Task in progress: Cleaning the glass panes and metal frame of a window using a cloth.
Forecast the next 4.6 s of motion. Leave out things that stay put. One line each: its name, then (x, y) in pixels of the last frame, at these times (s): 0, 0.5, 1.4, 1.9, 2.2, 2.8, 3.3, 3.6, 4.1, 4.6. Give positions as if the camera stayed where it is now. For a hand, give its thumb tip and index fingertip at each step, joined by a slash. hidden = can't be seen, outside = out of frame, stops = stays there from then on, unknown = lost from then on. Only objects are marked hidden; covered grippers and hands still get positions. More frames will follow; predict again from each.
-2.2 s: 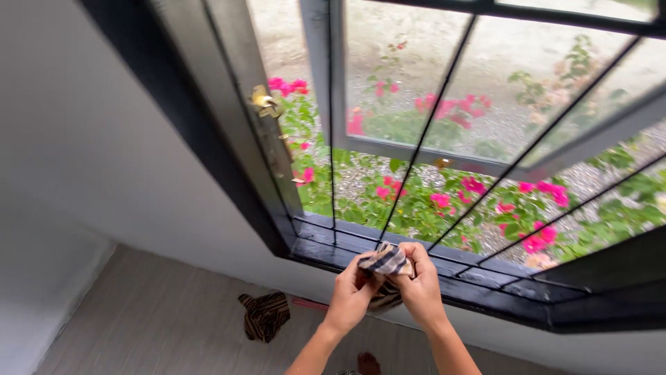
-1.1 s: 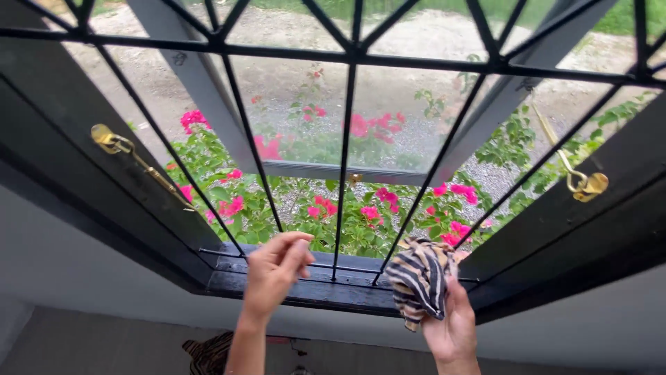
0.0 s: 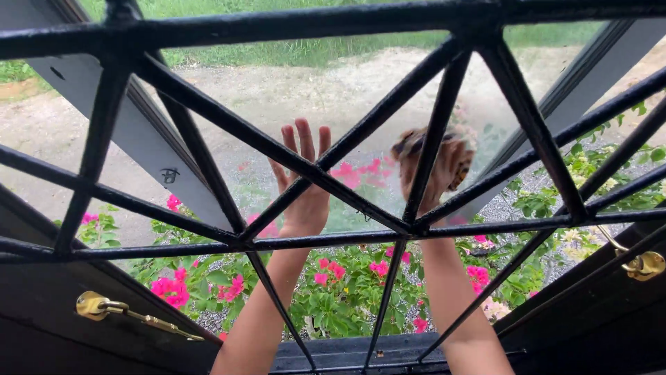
striped cleaning cloth: (435, 154) (364, 118) (304, 169) (524, 91) (368, 95) (376, 64) (340, 169) (338, 150) (363, 31) (300, 215)
left hand: (314, 168)/(323, 129) (316, 169)/(325, 131) (253, 176)/(182, 156) (266, 175)/(189, 153) (264, 176)/(186, 154) (267, 185)/(181, 158) (263, 182)/(179, 157) (266, 188)/(191, 157) (267, 191)/(193, 161) (237, 197)/(188, 161)
right hand: (413, 149)/(418, 143) (340, 121)/(348, 104) (282, 172)/(264, 153) (511, 59)/(504, 62) (341, 101)/(364, 61) (337, 58)/(348, 17) (322, 162)/(322, 133) (322, 144)/(318, 117) (329, 37)/(318, 6) (296, 207)/(272, 196)

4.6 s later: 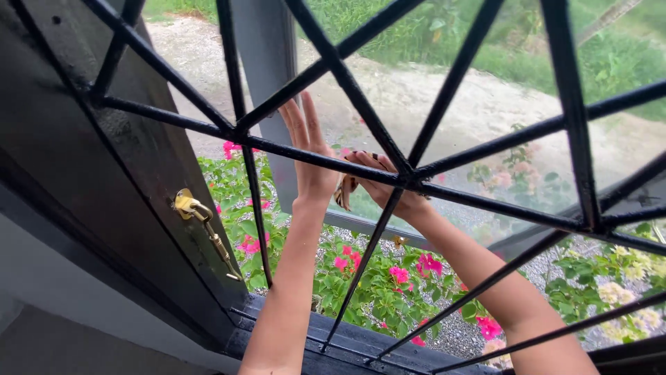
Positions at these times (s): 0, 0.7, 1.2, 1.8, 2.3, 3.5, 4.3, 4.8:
striped cleaning cloth: (369, 179) (428, 34) (417, 211) (653, 118) (517, 121) hidden outside (364, 166)
left hand: (321, 142)/(302, 90) (320, 145)/(298, 95) (327, 171)/(294, 135) (396, 156)/(368, 115) (376, 170)/(371, 131) (321, 140)/(276, 100) (307, 159)/(272, 112) (309, 169)/(276, 122)
right hand: (366, 171)/(351, 152) (397, 51)/(405, 9) (389, 209)/(373, 200) (634, 113)/outside (491, 119)/(517, 94) unknown

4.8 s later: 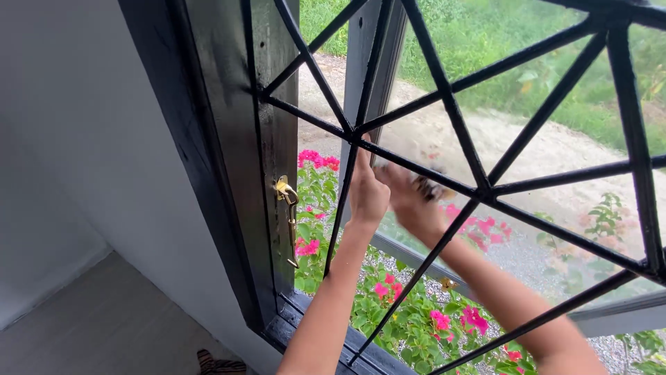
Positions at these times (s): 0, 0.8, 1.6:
striped cleaning cloth: (425, 187) (575, 71) (487, 207)
left hand: (375, 179)/(359, 131) (439, 169)/(427, 118) (427, 175)/(428, 131)
right hand: (396, 191)/(389, 177) (569, 81)/(543, 43) (483, 217)/(473, 201)

